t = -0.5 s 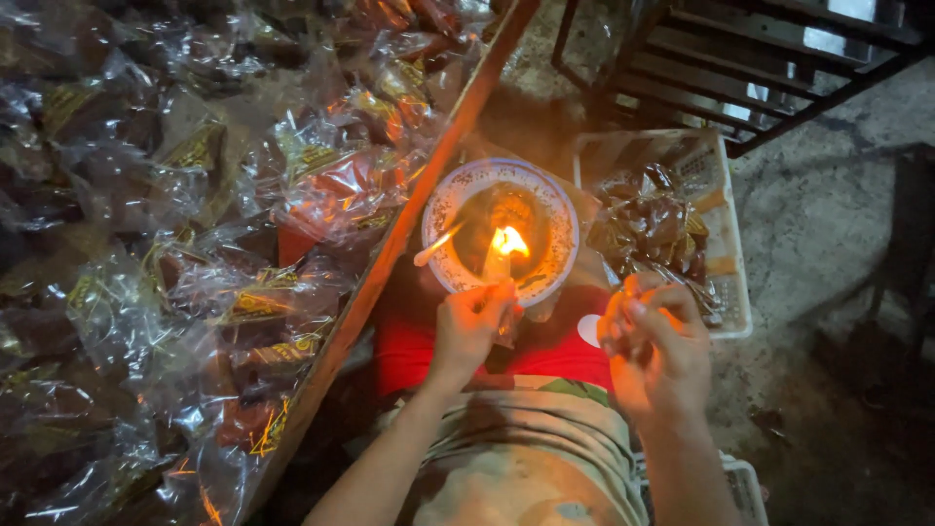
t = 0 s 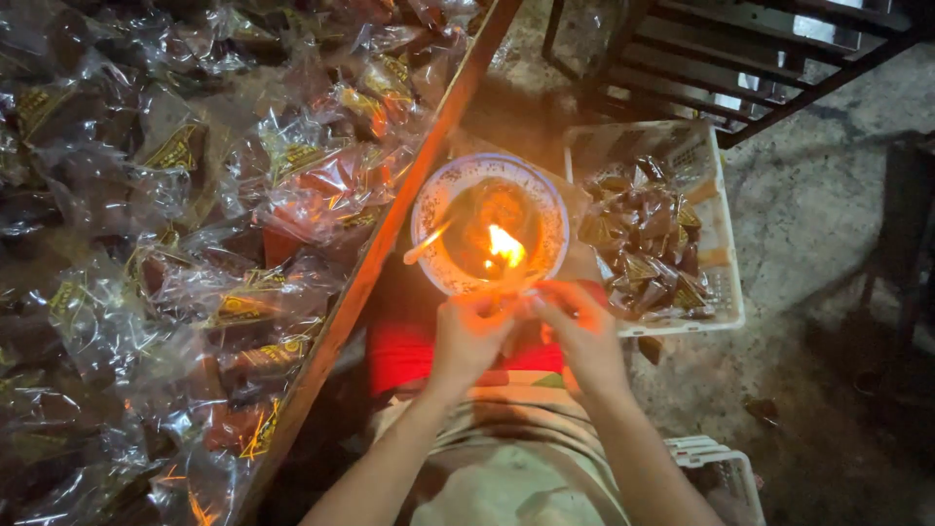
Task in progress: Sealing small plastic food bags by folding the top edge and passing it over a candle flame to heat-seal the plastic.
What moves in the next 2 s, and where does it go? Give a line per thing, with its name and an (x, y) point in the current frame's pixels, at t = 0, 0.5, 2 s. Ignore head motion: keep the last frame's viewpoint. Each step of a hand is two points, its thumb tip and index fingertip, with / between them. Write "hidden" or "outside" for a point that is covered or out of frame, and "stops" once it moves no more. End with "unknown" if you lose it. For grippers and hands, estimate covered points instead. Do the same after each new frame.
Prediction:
small clear plastic bag of brown food: (520, 324) (535, 360) (491, 314)
left hand: (520, 305)/(514, 320) (532, 381)/(549, 323) (510, 360)/(485, 281)
right hand: (533, 295)/(539, 286) (548, 332)/(536, 322) (525, 324)/(526, 347)

